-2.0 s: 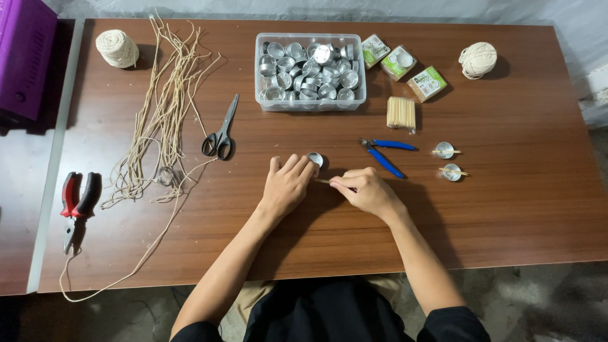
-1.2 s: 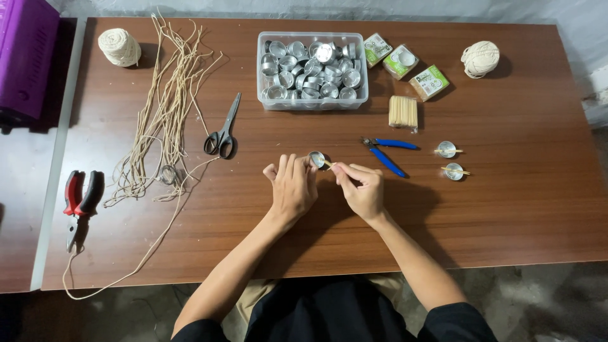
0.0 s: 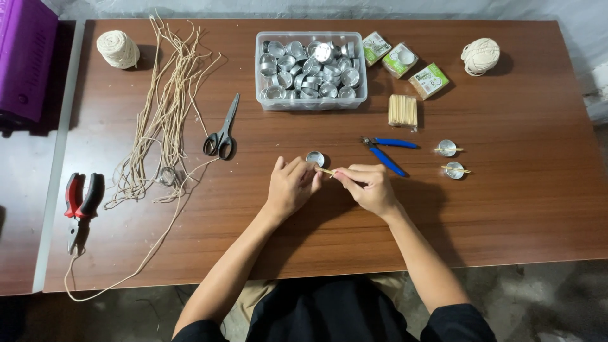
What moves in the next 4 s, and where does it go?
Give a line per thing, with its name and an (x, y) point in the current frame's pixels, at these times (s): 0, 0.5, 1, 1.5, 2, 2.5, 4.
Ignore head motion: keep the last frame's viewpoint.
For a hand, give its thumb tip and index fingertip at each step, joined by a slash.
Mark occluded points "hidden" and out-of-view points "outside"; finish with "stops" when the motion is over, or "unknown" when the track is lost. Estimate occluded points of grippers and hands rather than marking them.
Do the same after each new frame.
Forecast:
wooden stick holder with wick: (327, 171) (330, 180) (333, 191) (329, 205) (335, 178) (332, 184) (325, 173)
left hand: (319, 172)/(316, 169) (322, 180)/(319, 178) (320, 184)/(323, 183) (323, 189)/(327, 202) (326, 183)/(327, 177) (326, 182)/(325, 178) (316, 176)/(304, 176)
right hand: (336, 173)/(332, 175) (338, 183)/(333, 185) (339, 192)/(335, 195) (335, 203)/(341, 212) (342, 177)/(338, 181) (338, 185)/(334, 189) (335, 171)/(333, 171)

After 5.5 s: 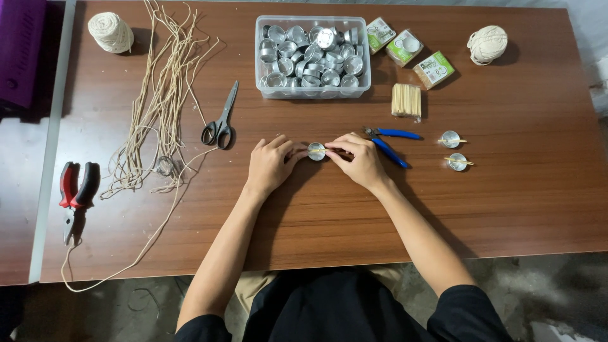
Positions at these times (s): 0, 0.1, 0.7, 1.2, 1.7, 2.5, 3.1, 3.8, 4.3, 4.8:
wooden stick holder with wick: (317, 150) (317, 150) (318, 151) (317, 153) (318, 153) (318, 153) (318, 152) (319, 153) (350, 151) (463, 112)
aluminium tealight cup: (316, 151) (316, 151) (316, 151) (317, 153) (318, 153) (318, 153) (318, 153) (318, 153) (350, 152) (461, 114)
left hand: (308, 156)/(290, 157) (308, 156)/(290, 157) (310, 162)/(291, 156) (310, 159)/(296, 156) (307, 158)/(300, 156) (307, 157)/(305, 151) (308, 158)/(303, 150) (296, 171)/(292, 151) (293, 162)/(286, 151) (295, 165)/(288, 152)
right hand: (329, 151)/(326, 146) (327, 153)/(326, 147) (326, 156)/(326, 148) (330, 153)/(326, 151) (330, 153)/(326, 152) (329, 154)/(326, 151) (329, 156)/(327, 149) (317, 166)/(321, 144) (349, 161)/(354, 146) (460, 124)/(469, 108)

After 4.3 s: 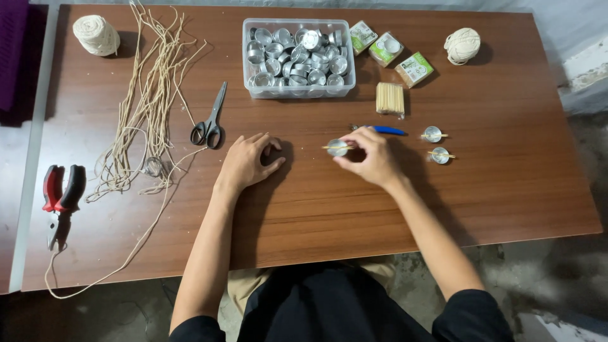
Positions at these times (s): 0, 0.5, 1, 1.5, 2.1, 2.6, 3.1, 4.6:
wooden stick holder with wick: (337, 147) (442, 108) stops
aluminium tealight cup: (337, 148) (441, 110) stops
blue-handled cutters: (377, 130) (377, 130) (377, 130) (359, 135) (309, 141) (261, 140) (209, 176) (211, 174)
bundle of rubber bands: (153, 166) (153, 166) (153, 166) (153, 166) (153, 166) (153, 166) (153, 166) (140, 172)
left hand: (282, 160)/(275, 149) (284, 163)/(277, 151) (284, 161)/(279, 149) (287, 156)/(278, 149) (304, 148)/(309, 139) (252, 142)/(254, 141) (203, 177)/(194, 177) (142, 159)/(141, 157)
right hand: (337, 157)/(341, 142) (440, 120)/(448, 105) (420, 115)/(440, 92) (356, 154)/(366, 133) (314, 154)/(314, 152) (326, 147)/(325, 139) (324, 152)/(322, 143) (322, 154)/(320, 146)

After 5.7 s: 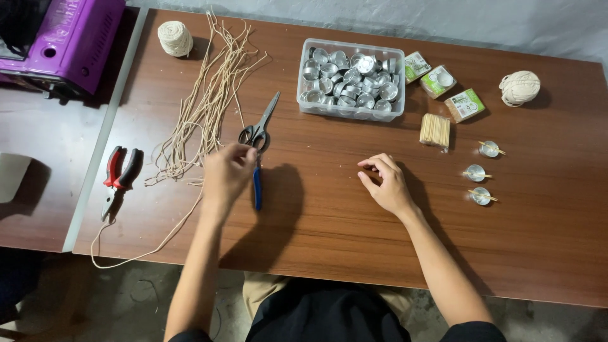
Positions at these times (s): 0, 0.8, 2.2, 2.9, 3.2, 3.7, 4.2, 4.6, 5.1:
bundle of rubber bands: (249, 160) (271, 158) stops
aluminium tealight cup: hidden hidden (387, 92) (345, 168) (342, 175) stops
left hand: (255, 153)/(253, 151) (249, 159)/(248, 154) (247, 163)/(240, 166) (246, 159)/(241, 161) (313, 181)/(309, 169) (333, 184)/(334, 170) (334, 183)/(335, 168) stops
right hand: (361, 174)/(360, 166) (362, 174)/(360, 166) (375, 88)/(376, 88) (348, 173)/(352, 152) (341, 186)/(342, 165) (343, 185)/(344, 159) (349, 179)/(351, 153) stops

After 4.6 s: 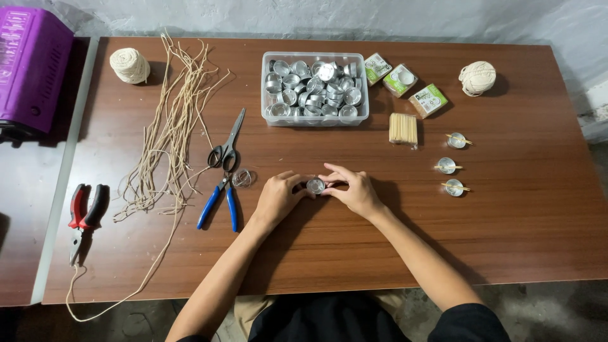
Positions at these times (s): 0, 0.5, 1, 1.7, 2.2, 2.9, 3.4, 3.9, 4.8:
left hand: (311, 191)/(312, 179) (310, 190)/(311, 182) (312, 192)/(312, 179) (310, 194)/(309, 184) (312, 199)/(313, 179) (310, 200)/(311, 177) (295, 198)/(286, 185) (267, 193)/(265, 185) (308, 197)/(304, 176)
right hand: (323, 192)/(322, 165) (324, 193)/(325, 162) (324, 194)/(324, 164) (322, 197)/(325, 161) (322, 197)/(322, 163) (321, 199)/(321, 163) (314, 201)/(322, 165) (318, 200)/(321, 164) (322, 196)/(320, 168)

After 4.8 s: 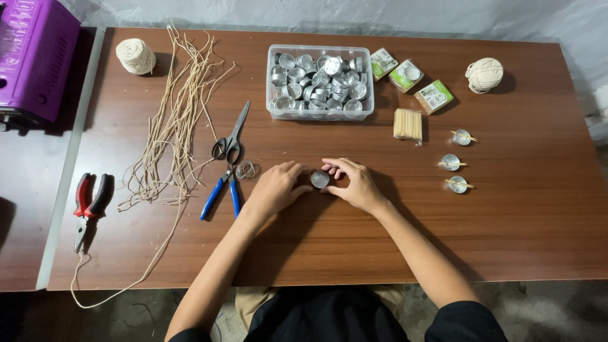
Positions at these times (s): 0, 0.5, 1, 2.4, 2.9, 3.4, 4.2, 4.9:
left hand: (310, 190)/(307, 169) (315, 182)/(312, 172) (313, 180)/(312, 170) (316, 184)/(323, 166) (316, 182)/(318, 163) (315, 181)/(316, 167) (314, 184)/(314, 171) (286, 192)/(282, 173)
right hand: (324, 190)/(323, 161) (326, 186)/(331, 158) (327, 183)/(333, 157) (326, 184)/(327, 178) (323, 184)/(321, 162) (328, 178)/(324, 167) (326, 187)/(325, 171) (326, 189)/(323, 166)

